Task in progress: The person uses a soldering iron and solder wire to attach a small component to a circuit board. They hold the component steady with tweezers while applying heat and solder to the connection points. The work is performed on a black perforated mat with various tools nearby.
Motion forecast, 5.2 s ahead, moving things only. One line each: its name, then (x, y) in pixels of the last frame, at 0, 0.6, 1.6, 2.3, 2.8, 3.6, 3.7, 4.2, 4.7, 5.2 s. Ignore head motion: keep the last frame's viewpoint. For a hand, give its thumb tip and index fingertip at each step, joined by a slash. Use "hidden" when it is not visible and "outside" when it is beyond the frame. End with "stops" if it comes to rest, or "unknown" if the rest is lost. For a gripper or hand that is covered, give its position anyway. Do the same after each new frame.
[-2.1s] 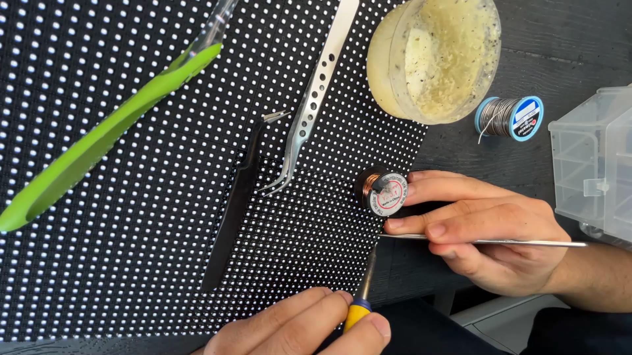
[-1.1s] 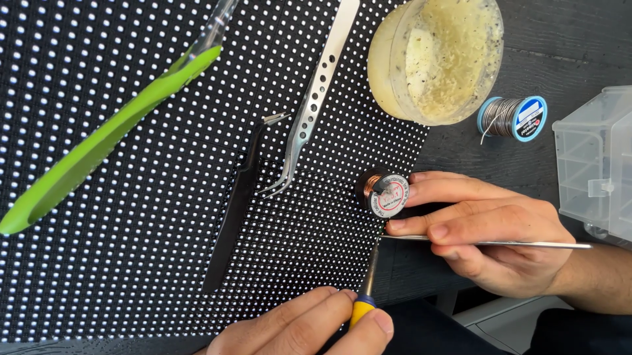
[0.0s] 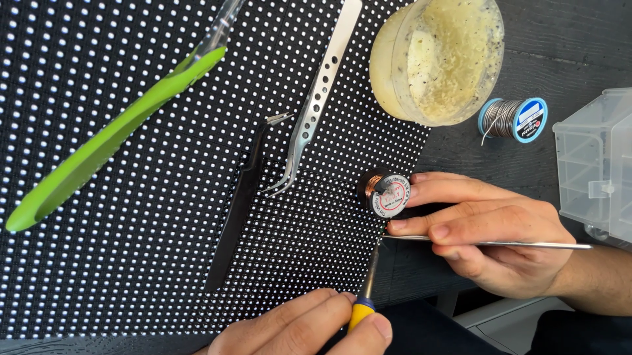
left hand: (362, 317)/(383, 316) (367, 318)/(383, 314) (360, 311)/(384, 311) (364, 318)/(380, 321) (364, 320)/(380, 320) (359, 316)/(378, 314) (360, 317)/(380, 312) (362, 308)/(382, 310) (366, 315)/(382, 312) (356, 319)/(375, 326)

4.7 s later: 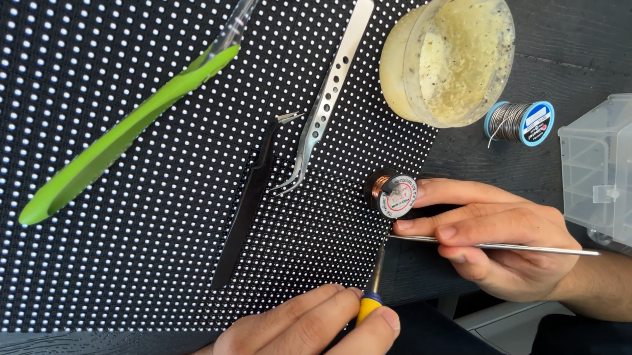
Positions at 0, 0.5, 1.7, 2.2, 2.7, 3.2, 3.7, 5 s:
left hand: (373, 313)/(390, 310) (364, 317)/(383, 324) (359, 316)/(381, 322) (364, 324)/(385, 323) (366, 318)/(389, 313) (366, 316)/(389, 311) (367, 316)/(390, 311) (372, 320)/(387, 313)

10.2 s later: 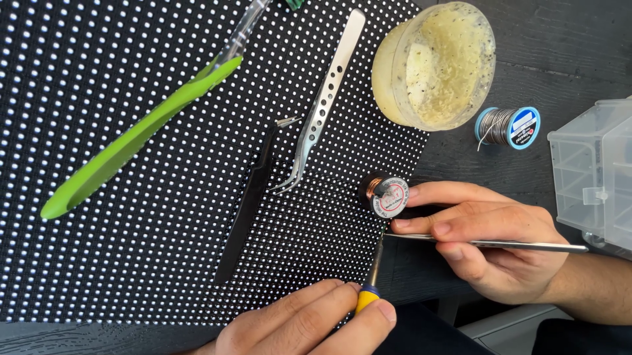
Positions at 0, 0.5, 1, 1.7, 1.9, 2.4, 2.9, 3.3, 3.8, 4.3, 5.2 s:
soldering iron with yellow and blue handle: (368, 295) (369, 309) outside outside outside (365, 321) (364, 298) (364, 295) (367, 292) stops
straight metal tweezers: (486, 244) (508, 242) (481, 179) (461, 165) stops
blue spool of solder wire: (508, 127) (508, 127) (508, 127) (561, 172) (478, 255) (443, 252) (436, 264) stops
left hand: (369, 306)/(387, 305) (370, 327)/(385, 322) outside outside outside (341, 328)/(387, 328) (354, 303)/(384, 306) (353, 303)/(387, 302) (357, 299)/(391, 297) (358, 302)/(390, 297) (363, 299)/(391, 295)
right hand: (451, 246)/(439, 232) (474, 255)/(467, 233) (482, 209)/(503, 204) (598, 212)/outside (455, 303)/(491, 278) (408, 246)/(432, 238) (402, 254)/(421, 248) (403, 255)/(422, 249) (402, 252)/(419, 246) stops

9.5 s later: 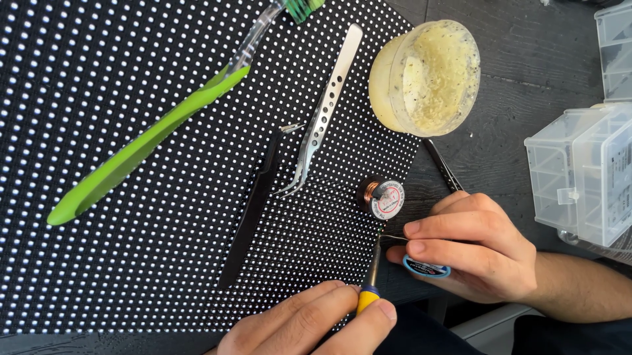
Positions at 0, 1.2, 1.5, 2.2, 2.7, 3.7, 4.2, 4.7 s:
soldering iron with yellow and blue handle: (368, 295) (369, 299) (369, 300) (370, 299) (370, 300) (371, 306) outside hidden
blue spool of solder wire: (427, 263) (428, 266) (430, 266) (431, 267) (430, 267) (462, 244) (577, 151) (582, 185)
left hand: (360, 308)/(390, 303) (358, 308)/(392, 304) (360, 310)/(390, 305) (359, 320)/(391, 305) (360, 313)/(391, 305) (361, 316)/(393, 313) outside unknown
right hand: (395, 258)/(415, 245) (397, 258)/(416, 248) (396, 258)/(418, 249) (396, 259)/(419, 248) (397, 259)/(419, 249) (421, 236)/(456, 222) (536, 144)/(576, 121) (575, 182)/(601, 154)

